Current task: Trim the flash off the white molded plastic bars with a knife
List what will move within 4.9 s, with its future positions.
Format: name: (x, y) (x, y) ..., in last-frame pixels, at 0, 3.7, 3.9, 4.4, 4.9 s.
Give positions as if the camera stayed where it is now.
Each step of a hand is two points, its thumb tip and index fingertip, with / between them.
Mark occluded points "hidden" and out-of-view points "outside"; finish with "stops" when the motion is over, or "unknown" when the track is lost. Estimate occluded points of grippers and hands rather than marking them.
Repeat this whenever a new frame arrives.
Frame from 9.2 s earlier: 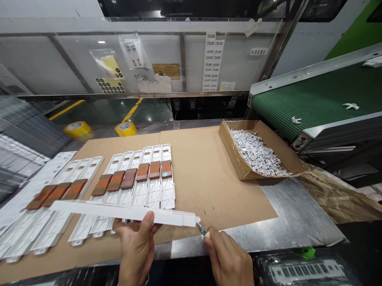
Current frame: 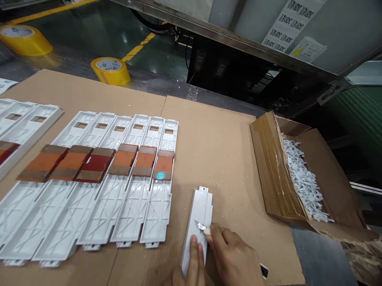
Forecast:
small trimming knife: (205, 230) hidden (215, 278) outside hidden

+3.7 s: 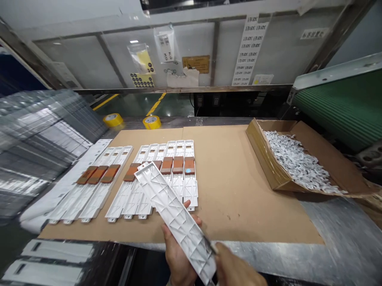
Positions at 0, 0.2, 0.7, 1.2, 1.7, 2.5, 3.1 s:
white molded plastic bar: (175, 221) (168, 218) (76, 264) (99, 200) (110, 193) (106, 196) (102, 198)
small trimming knife: hidden (225, 206) (205, 195) hidden hidden hidden hidden
reddish-brown rectangular block: (131, 172) (131, 172) (131, 172) (130, 172) (137, 173) (109, 190) (111, 203)
left hand: (166, 223)/(185, 204) (154, 222)/(169, 203) (90, 237)/(117, 211) (90, 200)/(112, 194) (102, 187)/(121, 186) unknown

